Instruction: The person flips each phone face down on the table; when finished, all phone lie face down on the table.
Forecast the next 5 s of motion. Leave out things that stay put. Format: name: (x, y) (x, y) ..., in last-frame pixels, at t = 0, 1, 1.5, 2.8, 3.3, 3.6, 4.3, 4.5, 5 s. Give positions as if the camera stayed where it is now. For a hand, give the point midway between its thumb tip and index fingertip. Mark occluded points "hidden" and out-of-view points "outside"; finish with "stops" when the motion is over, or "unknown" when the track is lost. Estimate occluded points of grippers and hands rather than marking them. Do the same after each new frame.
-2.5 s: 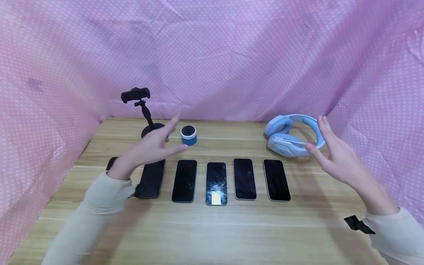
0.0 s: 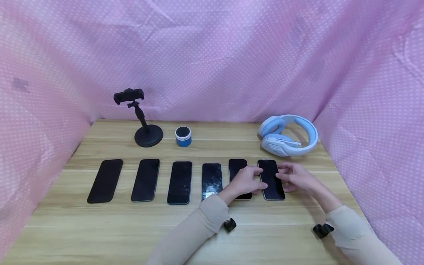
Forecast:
left hand: (265, 179) (266, 180) (267, 180) (269, 177) (274, 178) (275, 175) stops

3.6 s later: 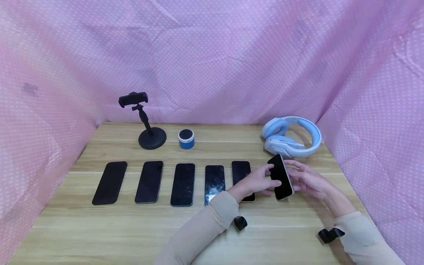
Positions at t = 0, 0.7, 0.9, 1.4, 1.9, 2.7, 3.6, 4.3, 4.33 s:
left hand: (279, 176) (282, 175) (282, 174) (280, 174) (276, 176) (274, 180) (270, 177) (244, 170) (244, 171)
right hand: (284, 169) (281, 171) (281, 171) (279, 171) (278, 173) (280, 175) (280, 174) (257, 174) (256, 175)

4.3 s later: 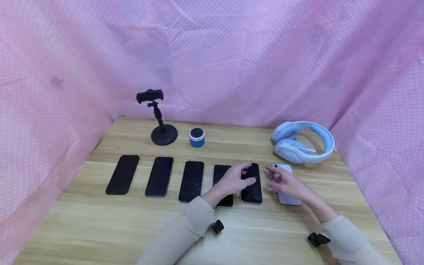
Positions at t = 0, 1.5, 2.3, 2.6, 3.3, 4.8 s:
left hand: (253, 172) (255, 180) (255, 181) (255, 181) (251, 183) (258, 178)

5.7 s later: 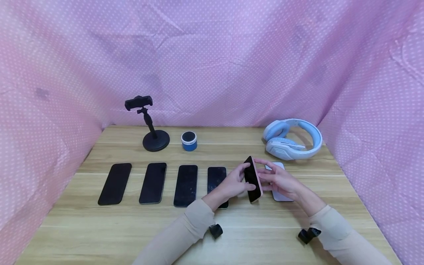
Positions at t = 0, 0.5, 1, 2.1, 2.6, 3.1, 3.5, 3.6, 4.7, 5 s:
left hand: (253, 175) (255, 171) (254, 172) (251, 172) (248, 173) (243, 176) (242, 178) (243, 178) stops
right hand: (255, 169) (255, 168) (254, 168) (252, 171) (251, 174) stops

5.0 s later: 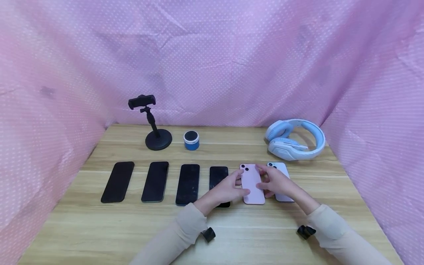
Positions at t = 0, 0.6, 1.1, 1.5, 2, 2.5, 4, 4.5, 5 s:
left hand: (245, 181) (215, 172) (209, 174) (213, 178) (217, 182) (217, 181) unknown
right hand: (255, 177) (246, 171) (230, 171) (228, 175) (226, 177) unknown

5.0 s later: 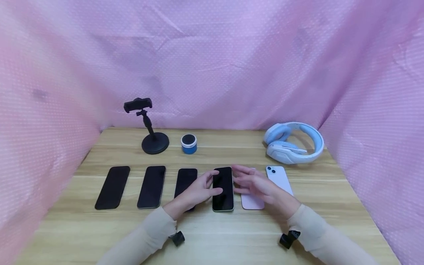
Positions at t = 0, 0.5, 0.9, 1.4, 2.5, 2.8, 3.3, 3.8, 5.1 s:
left hand: (219, 181) (219, 180) (221, 180) (223, 179) (226, 174) (225, 174) (220, 173) (216, 173) (210, 183)
right hand: (233, 173) (235, 171) (236, 169) (236, 169) (231, 173) (229, 174) (225, 175) (222, 181) (217, 186)

